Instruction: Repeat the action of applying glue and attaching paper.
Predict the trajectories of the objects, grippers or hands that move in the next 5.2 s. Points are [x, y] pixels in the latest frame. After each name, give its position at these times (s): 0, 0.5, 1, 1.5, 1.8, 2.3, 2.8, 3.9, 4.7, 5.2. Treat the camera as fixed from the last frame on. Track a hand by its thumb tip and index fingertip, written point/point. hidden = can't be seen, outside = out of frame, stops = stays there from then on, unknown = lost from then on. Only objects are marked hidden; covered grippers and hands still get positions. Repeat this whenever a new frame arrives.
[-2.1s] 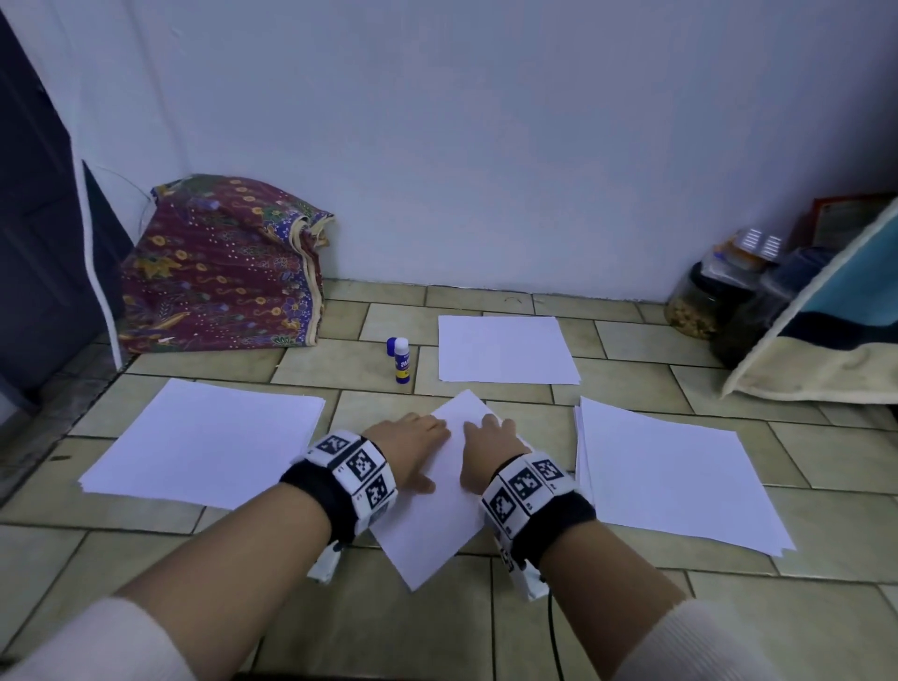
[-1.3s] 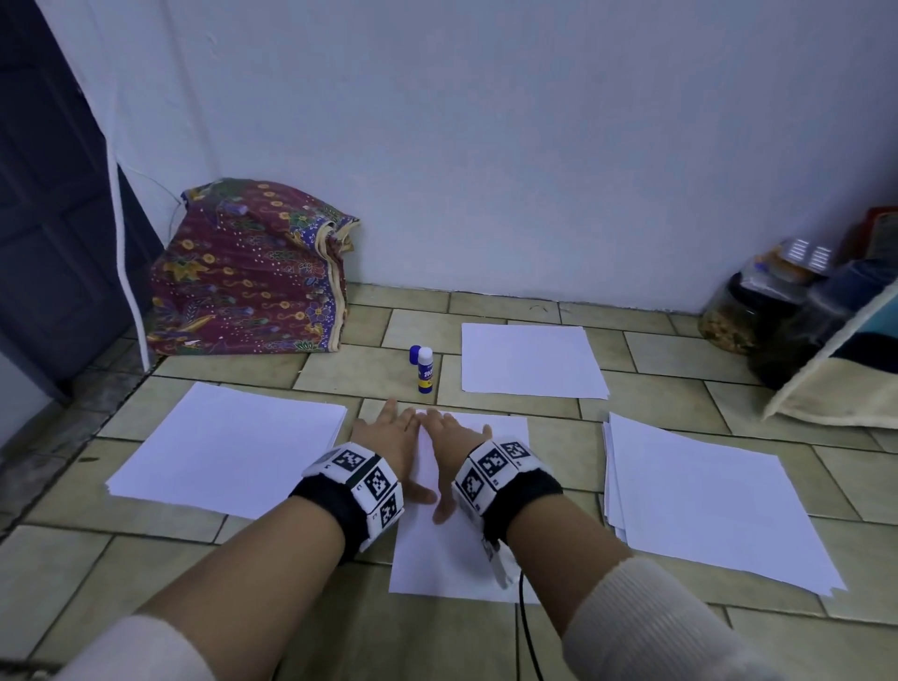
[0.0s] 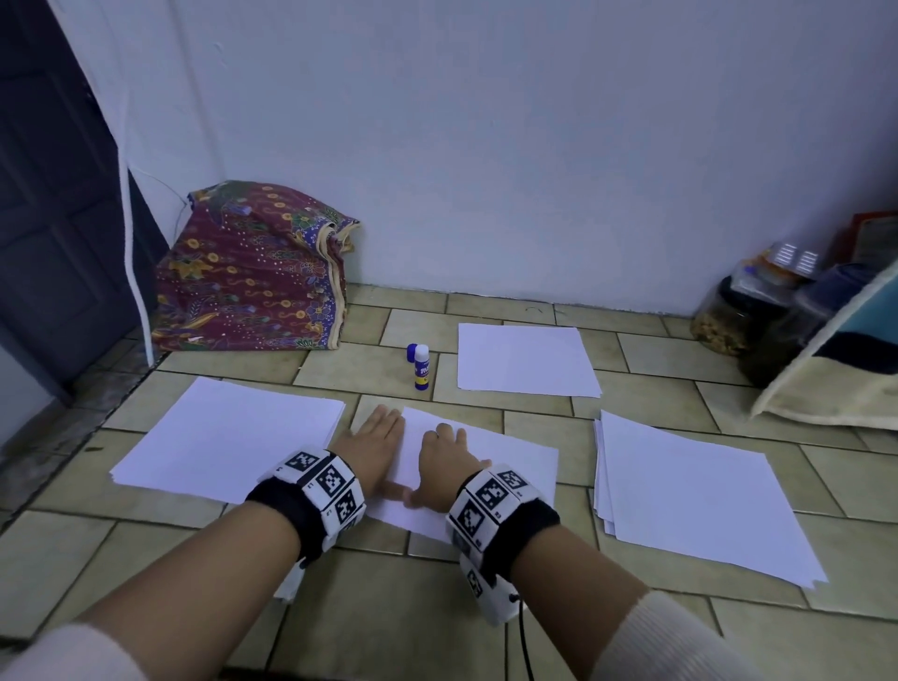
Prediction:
white paper sheet: [456, 475] [461, 464] [459, 463] [463, 463] [462, 463] [460, 463] [459, 464] [457, 462] [467, 462] [547, 361]
left hand: [409, 491]/[398, 412] [404, 475]/[391, 407] [424, 489]/[391, 406] [424, 463]/[398, 405] [407, 470]/[395, 406] [395, 510]/[393, 408] [378, 527]/[389, 408] [381, 527]/[385, 404] [386, 533]/[386, 404] [426, 506]/[383, 405]
right hand: [400, 500]/[433, 444] [392, 498]/[398, 410] [483, 462]/[501, 410] [523, 425]/[524, 422] [528, 445]/[514, 411] [530, 492]/[517, 405] [538, 511]/[519, 408] [543, 522]/[518, 396] [520, 485]/[511, 458] [602, 392]/[596, 360]

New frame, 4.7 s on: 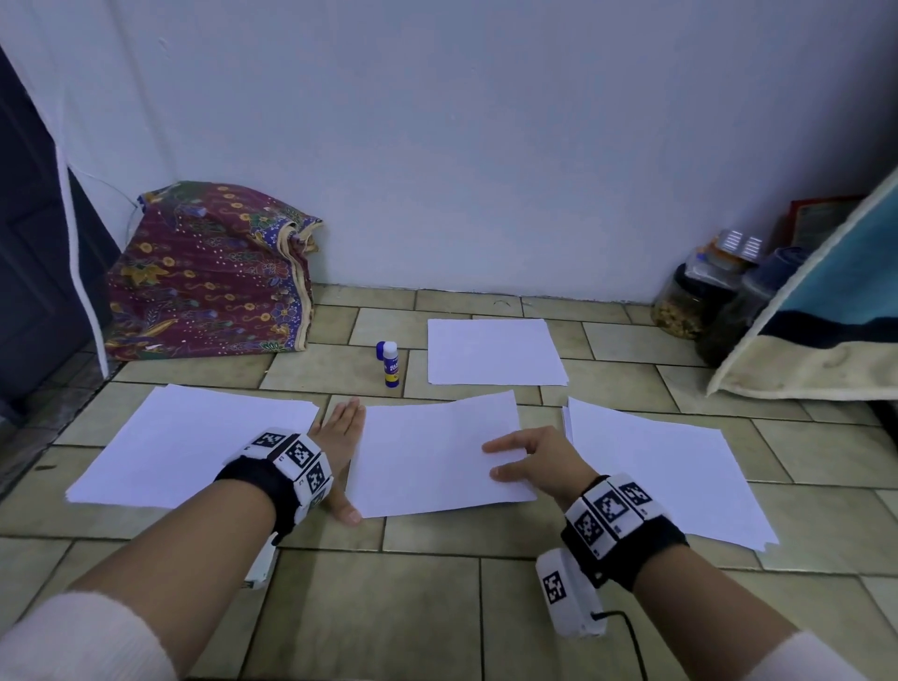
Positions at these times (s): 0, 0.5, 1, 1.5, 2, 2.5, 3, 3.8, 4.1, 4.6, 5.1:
white paper sheet: [439, 455] [512, 351] [490, 338] [493, 348] stops
white paper sheet: [195, 445] [195, 445] [195, 445] [195, 445] [195, 445] [195, 445] [195, 445] [194, 447] [218, 425] [400, 465] [408, 465]
left hand: [361, 531]/[356, 403] [401, 502]/[354, 404] [397, 505]/[358, 402] [398, 509]/[358, 404] [396, 510]/[359, 404] [401, 505]/[358, 402] [396, 493]/[361, 409] [272, 467]/[250, 413] [247, 433]/[240, 424] [488, 506]/[435, 483] [413, 512]/[435, 449]
right hand: [491, 474]/[483, 449] [566, 379]/[559, 348] [538, 346]/[531, 328] [539, 360]/[532, 346] [523, 356]/[536, 337] [537, 513]/[585, 418] [538, 539]/[582, 429] [530, 536]/[581, 429] [535, 536]/[583, 430] [529, 539]/[577, 427] [546, 476]/[579, 424]

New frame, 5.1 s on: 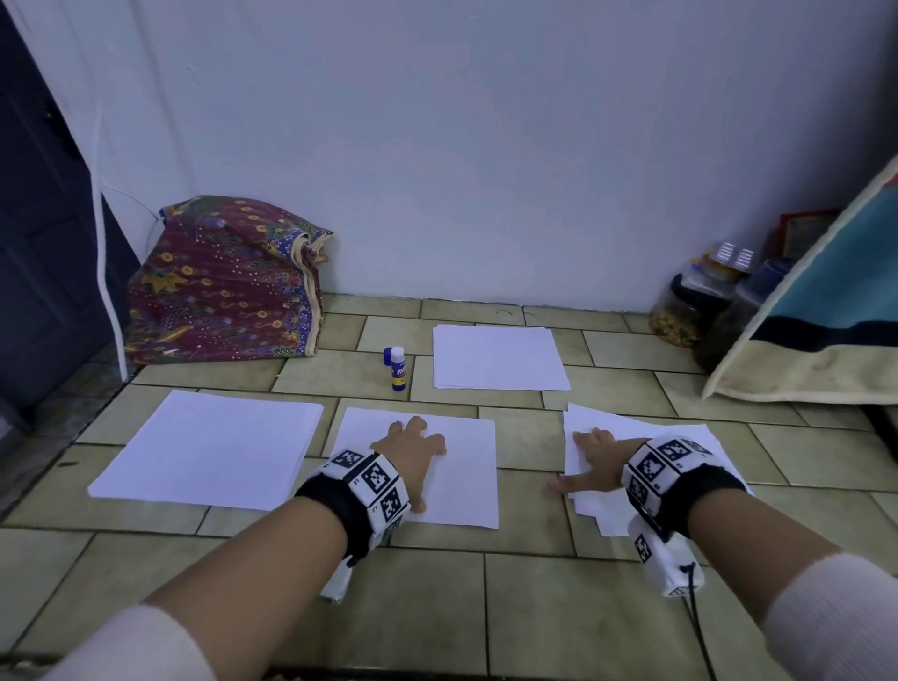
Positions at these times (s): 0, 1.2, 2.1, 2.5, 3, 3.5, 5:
white paper sheet: [414, 465] [419, 466] [432, 477] [441, 479] [432, 481] [429, 479] [443, 489]
glue stick: [397, 369] [423, 362] [488, 380] [468, 380] [493, 412] [539, 450] [484, 434]
left hand: [419, 509]/[440, 450] [420, 512]/[443, 440] [468, 464]/[449, 417] [457, 472]/[449, 410] [458, 472]/[448, 409] [455, 470]/[455, 391] [457, 490]/[438, 401]
right hand: [548, 476]/[579, 427] [413, 358]/[418, 359] [482, 390]/[483, 375] [471, 388]/[465, 377] [510, 415]/[490, 409] [542, 454]/[533, 443] [492, 438]/[477, 428]

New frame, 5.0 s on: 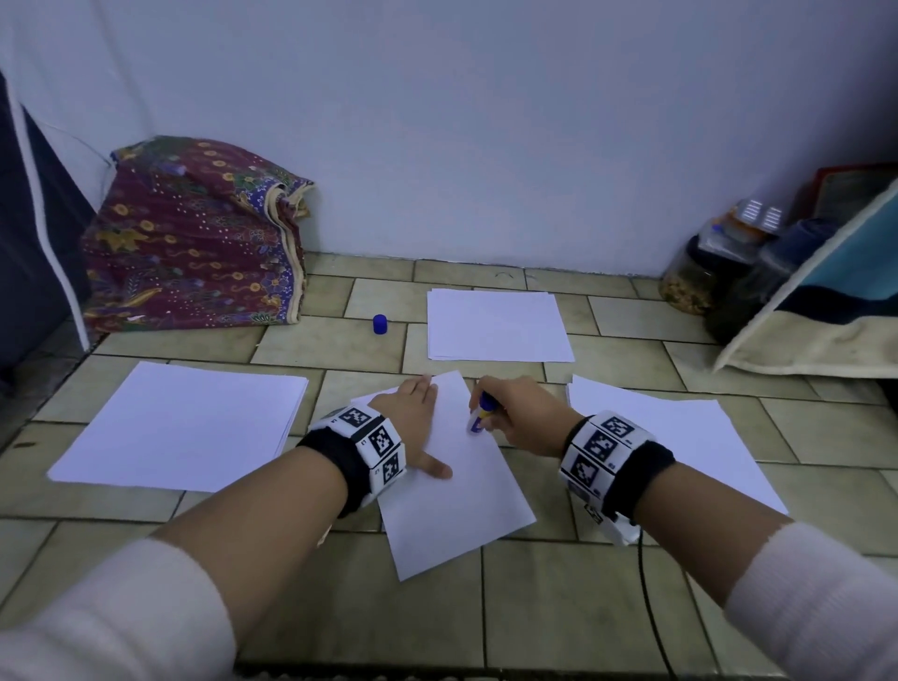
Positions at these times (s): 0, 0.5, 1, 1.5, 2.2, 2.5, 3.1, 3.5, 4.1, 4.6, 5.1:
white paper sheet: [438, 468] [440, 466] [433, 468] [427, 469] [431, 467] [432, 465] [417, 468] [436, 467] [437, 467] [440, 467] [433, 478]
glue stick: [483, 411] [527, 495] [558, 396] [507, 372] [508, 413] [534, 445] [548, 394] [497, 373] [469, 381] [508, 473] [538, 488]
left hand: [453, 470]/[432, 374] [450, 475]/[440, 366] [451, 485]/[475, 435] [464, 484]/[465, 390] [466, 481]/[460, 386] [464, 480]/[470, 394] [464, 453]/[450, 394] [459, 454]/[435, 395] [453, 475]/[432, 394] [449, 452]/[433, 394] [381, 419]/[426, 391]
right hand: [491, 416]/[475, 405] [538, 491]/[513, 487] [557, 394]/[553, 382] [502, 374]/[504, 365] [520, 415]/[500, 404] [541, 442]/[527, 434] [542, 396]/[544, 385] [497, 375]/[495, 363] [478, 383]/[466, 371] [510, 474]/[494, 461] [538, 494]/[526, 482]

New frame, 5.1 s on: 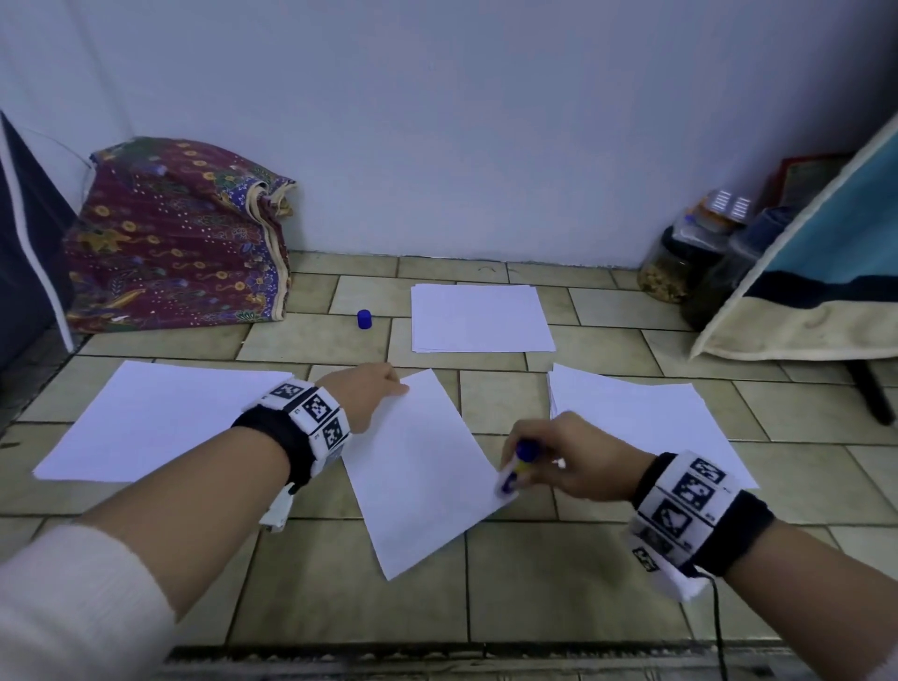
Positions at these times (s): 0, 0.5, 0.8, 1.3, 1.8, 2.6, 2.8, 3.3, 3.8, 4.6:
white paper sheet: [418, 466] [435, 433] [441, 428] stops
white paper sheet: [645, 427] [645, 427] [645, 427] [645, 427] [645, 427] [645, 427] [643, 419] [492, 394] [463, 407] [465, 409]
glue stick: [516, 468] [484, 354] [413, 343] [371, 336] stops
left hand: [366, 410]/[411, 382] [392, 453]/[368, 403] [375, 453]/[365, 386] [365, 448]/[367, 386] [365, 448]/[367, 385] [372, 449]/[366, 385] [375, 456]/[366, 386] [375, 459]/[366, 379] [379, 461]/[366, 382] [367, 461]/[367, 386]
right hand: [518, 475]/[506, 464] [488, 347]/[470, 347] [403, 352]/[409, 336] [376, 342]/[372, 328] [399, 332]/[403, 314] [581, 455]/[605, 389] [599, 422]/[616, 403] [455, 385]/[471, 368] [412, 390]/[431, 385] [410, 394]/[426, 394]

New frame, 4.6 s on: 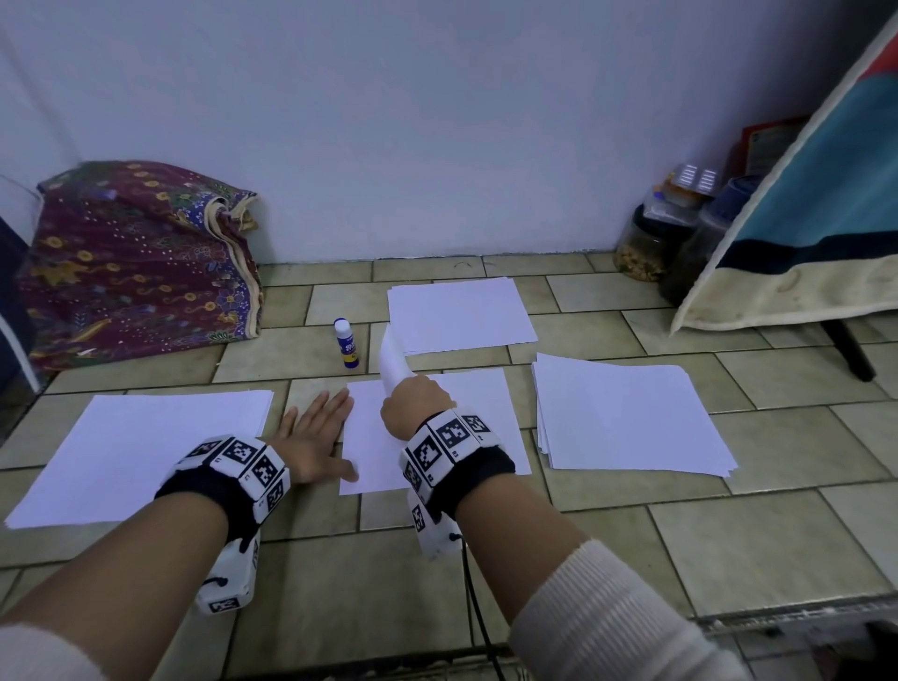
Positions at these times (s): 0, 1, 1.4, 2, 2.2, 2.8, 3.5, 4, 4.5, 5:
white paper sheet: [449, 410] [449, 411] [448, 411] [445, 415] [443, 417] [442, 422] [438, 424] [439, 424] [434, 425] [429, 427]
left hand: [357, 472]/[350, 396] [357, 474]/[349, 397] [356, 475]/[350, 399] [356, 475]/[350, 397] [359, 477]/[350, 397] [356, 477]/[351, 397] [357, 476]/[352, 397] [361, 478]/[351, 397] [357, 473]/[351, 395] [350, 495]/[345, 390]
right hand: [393, 400]/[410, 398] [392, 402]/[413, 396] [397, 412]/[409, 417] [400, 425]/[412, 422] [404, 425]/[408, 429] [409, 428]/[416, 439] [409, 439]/[415, 425] [401, 439]/[415, 426] [365, 452]/[402, 404] [376, 461]/[408, 415]

